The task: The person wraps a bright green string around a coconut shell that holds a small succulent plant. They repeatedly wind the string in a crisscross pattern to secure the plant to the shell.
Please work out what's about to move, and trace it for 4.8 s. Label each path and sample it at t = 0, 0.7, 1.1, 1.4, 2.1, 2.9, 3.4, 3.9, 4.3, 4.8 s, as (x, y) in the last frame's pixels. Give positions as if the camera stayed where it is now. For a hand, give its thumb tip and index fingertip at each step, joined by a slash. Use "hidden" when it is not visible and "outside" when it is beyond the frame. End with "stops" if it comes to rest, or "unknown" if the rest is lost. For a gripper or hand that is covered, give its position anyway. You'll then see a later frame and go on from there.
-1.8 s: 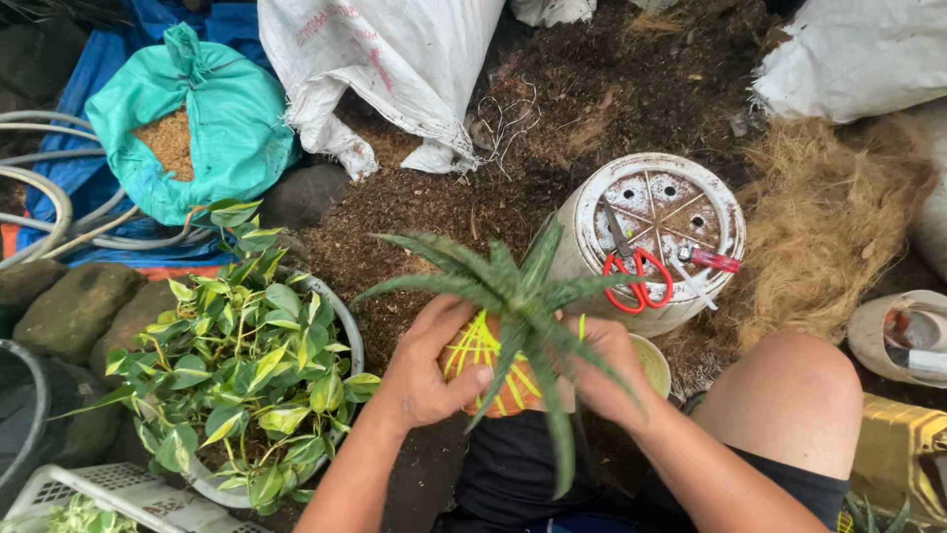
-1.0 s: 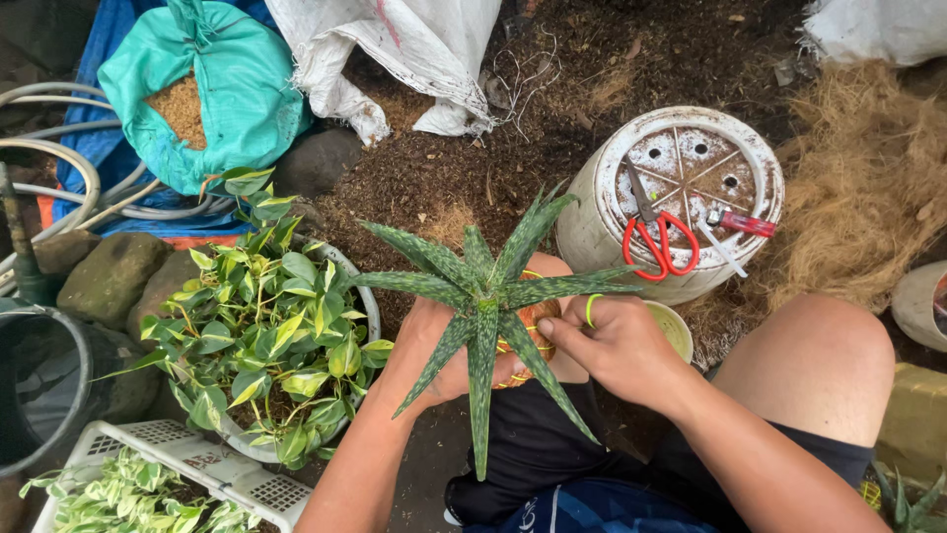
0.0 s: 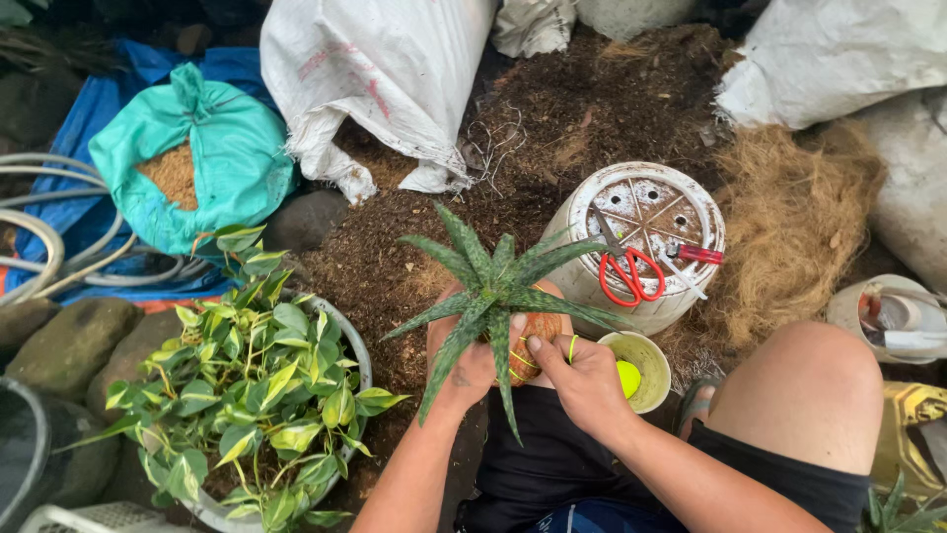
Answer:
succulent in round coconut-fiber ball: (511, 326) (495, 333) (498, 317) (502, 312) (510, 292) (514, 298) (509, 295) (500, 296) (524, 294) (512, 298)
bright green string: (573, 348) (592, 381) (579, 351) (566, 344) (569, 334) (659, 392) (590, 344) (570, 320) (600, 294) (578, 300)
left hand: (520, 317)/(507, 295) (497, 320)/(490, 302) (495, 311)/(486, 295) (481, 290)/(490, 269) (540, 365)/(532, 313) (521, 355)/(505, 303) (508, 350)/(487, 294) (492, 349)/(458, 294) (512, 356)/(471, 304) (547, 335)/(548, 276)
right hand: (534, 344)/(551, 379) (561, 387)/(589, 408) (556, 359)/(554, 360) (540, 349)/(549, 372) (541, 343)/(548, 360) (619, 400)/(645, 420) (562, 350)/(563, 361) (541, 332)/(527, 307) (571, 319)/(569, 285) (555, 334)/(545, 288)

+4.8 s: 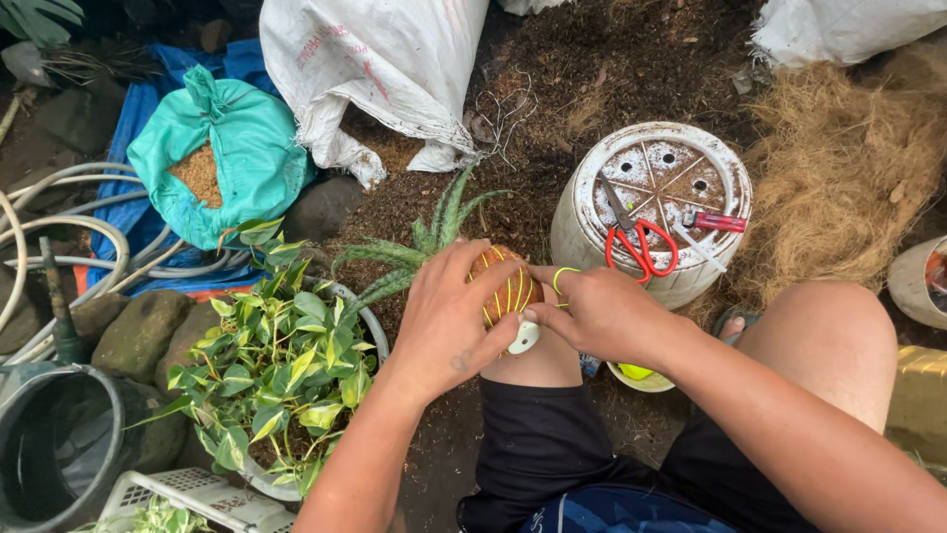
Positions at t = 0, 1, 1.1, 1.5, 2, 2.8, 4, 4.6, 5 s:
succulent in round coconut-fiber ball: (478, 284) (488, 287) (489, 284) (487, 287) (466, 327) (500, 305) (483, 306) stops
bright green string: (558, 281) (614, 269) (611, 259) (560, 252) (540, 286) (566, 298) (567, 291) (569, 292) (588, 293)
left hand: (516, 321)/(514, 261) (510, 332)/(512, 278) (510, 332)/(513, 279) (503, 333)/(508, 279) (357, 347)/(403, 311) (406, 307)/(425, 279) (532, 353)/(472, 305) (519, 365)/(490, 327) (521, 361)/(447, 316)
right hand: (531, 318)/(526, 270) (589, 301)/(600, 295) (583, 291)/(594, 285) (540, 278)/(533, 268) (518, 315)/(499, 297) (532, 340)/(535, 303) (536, 308)/(555, 307) (526, 304)/(550, 306) (547, 277)/(555, 278)

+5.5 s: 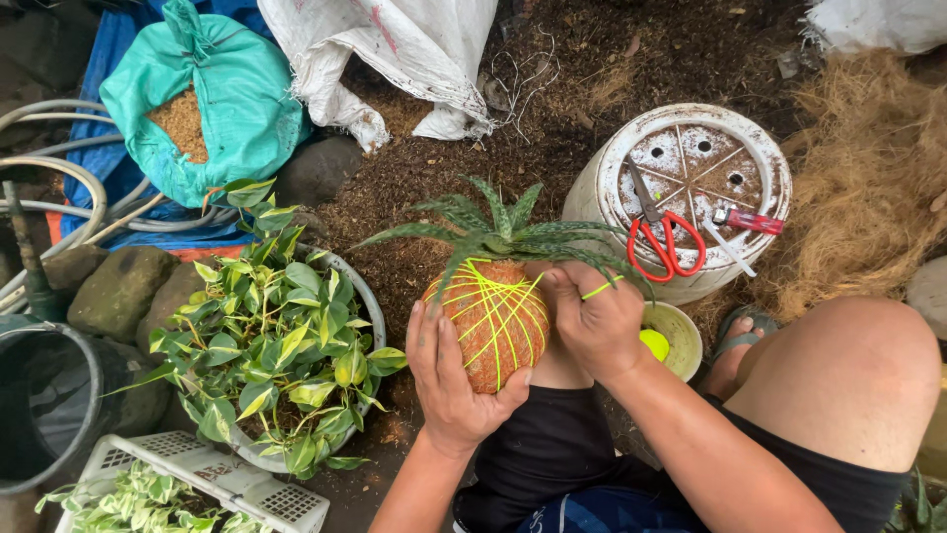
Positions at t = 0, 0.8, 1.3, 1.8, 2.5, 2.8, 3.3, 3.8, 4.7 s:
succulent in round coconut-fiber ball: (488, 311) (487, 314) (508, 302) (477, 316) (487, 320) (484, 313) (510, 284) (501, 297) (511, 288)
bright green string: (599, 289) (564, 269) (616, 263) (560, 298) (597, 302) (587, 292) (602, 314) (572, 344) (589, 355)
left hand: (528, 369)/(445, 318) (521, 375)/(438, 322) (439, 333)/(453, 259) (515, 358)/(498, 291) (517, 368)/(492, 289) (495, 363)/(470, 281) (463, 273)/(475, 237) (508, 287)/(485, 279) (507, 274)/(489, 251)
right hand: (551, 268)/(558, 268) (529, 278)/(528, 270) (566, 287)/(558, 272) (524, 334)/(537, 320) (563, 324)/(560, 312) (559, 315)/(551, 304) (564, 323)/(583, 348) (538, 352)/(560, 373) (561, 352)/(570, 374)

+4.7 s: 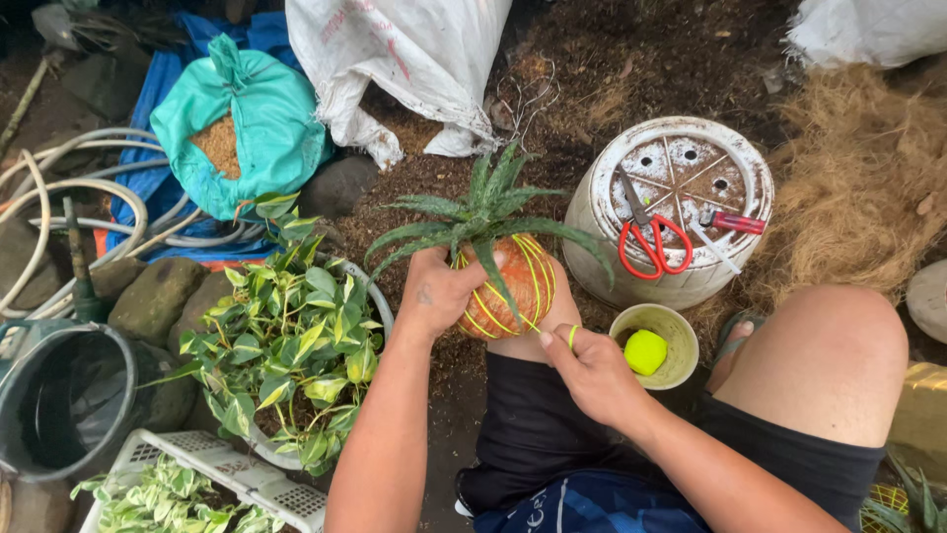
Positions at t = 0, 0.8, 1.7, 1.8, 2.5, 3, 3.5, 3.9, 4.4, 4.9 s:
succulent in round coconut-fiber ball: (500, 274) (502, 264) (487, 266) (476, 268) (469, 273) (480, 271) (481, 274) (503, 266) (497, 271) (513, 271)
bright green string: (573, 338) (558, 304) (608, 321) (683, 339) (627, 341) (607, 318) (579, 284) (600, 264) (666, 295) (719, 314)
left hand: (495, 259)/(482, 243) (493, 306)/(474, 274) (492, 275)/(493, 236) (486, 272)/(486, 235) (470, 285)/(483, 262) (469, 280)/(481, 264) (449, 290)/(452, 259) (501, 302)/(492, 254) (504, 300)/(500, 263) (546, 344)/(526, 274)
right hand: (547, 333)/(556, 357) (528, 307)/(535, 333) (568, 358)/(545, 253) (679, 407)/(594, 256) (576, 346)/(595, 371) (563, 322)/(567, 330) (535, 290)/(526, 261) (563, 287)/(561, 250) (625, 323)/(642, 321) (663, 347)/(707, 355)

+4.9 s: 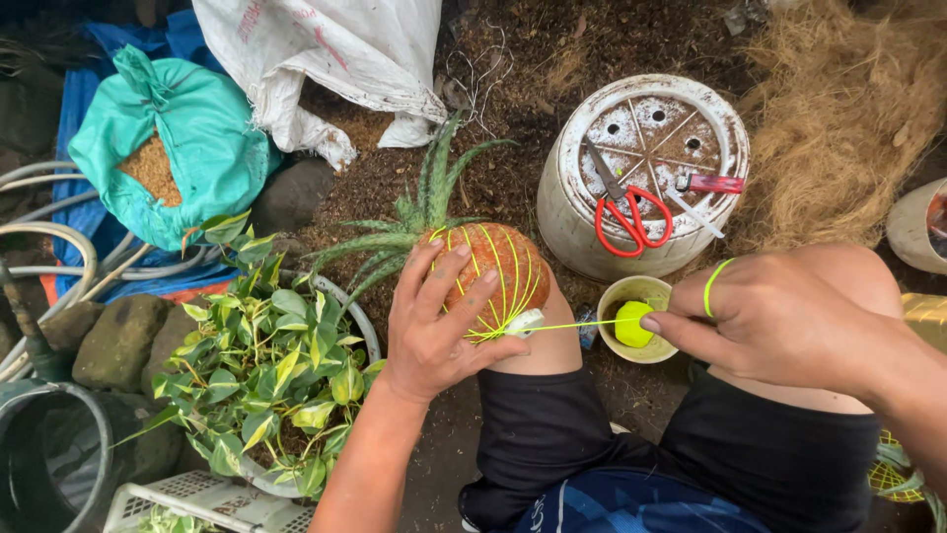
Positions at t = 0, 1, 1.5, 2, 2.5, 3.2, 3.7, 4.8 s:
succulent in round coconut-fiber ball: (481, 274) (480, 269) (484, 272) (491, 267) (496, 263) (492, 268) (485, 268) (488, 299)
bright green string: (710, 289) (591, 205) (558, 225) (766, 287) (745, 295) (647, 216) (571, 215) (565, 282)
left hand: (529, 346)/(495, 277) (522, 336)/(481, 262) (521, 332)/(463, 254) (540, 330)/(499, 241) (531, 323)/(497, 242) (527, 325)/(491, 251) (518, 329)/(479, 259) (543, 400)/(437, 307)
right hand: (654, 332)/(702, 334) (567, 237)/(575, 237) (530, 252)/(525, 252) (681, 338)/(717, 332) (674, 332)/(695, 353) (613, 246)/(635, 249) (545, 244)/(549, 246) (529, 322)/(540, 307)

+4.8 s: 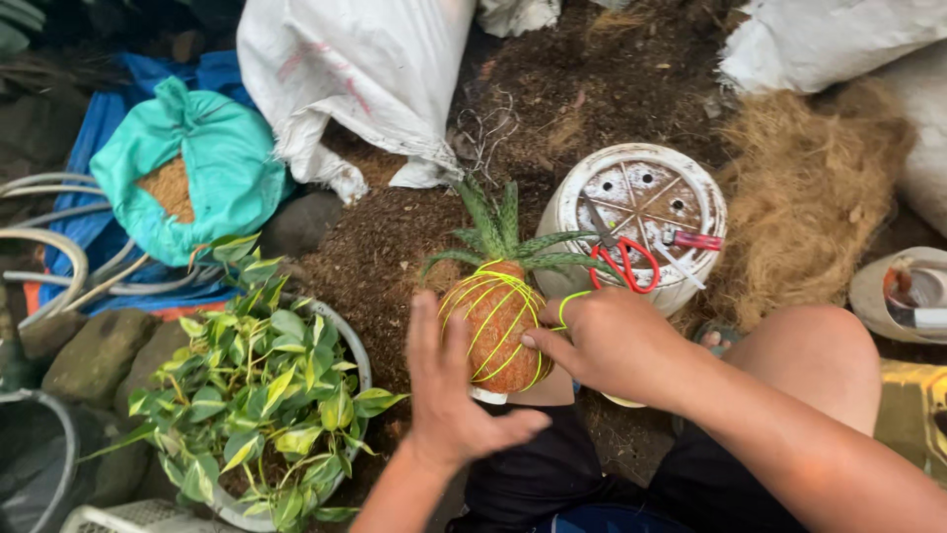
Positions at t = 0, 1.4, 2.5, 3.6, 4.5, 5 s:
succulent in round coconut-fiber ball: (494, 320) (467, 332) (474, 331) (457, 352) (475, 347) (482, 351)
bright green string: (565, 308) (566, 313) (541, 301) (549, 319) (556, 290) (563, 312)
left hand: (542, 416)/(453, 319) (515, 376)/(444, 328) (511, 386)/(432, 334) (496, 372)/(474, 323) (499, 385)/(474, 313) (466, 362)/(454, 318)
right hand: (532, 343)/(541, 331) (528, 309)/(539, 313) (517, 304)/(516, 302) (512, 349)/(520, 342) (527, 320)/(528, 316) (530, 332)/(560, 343)

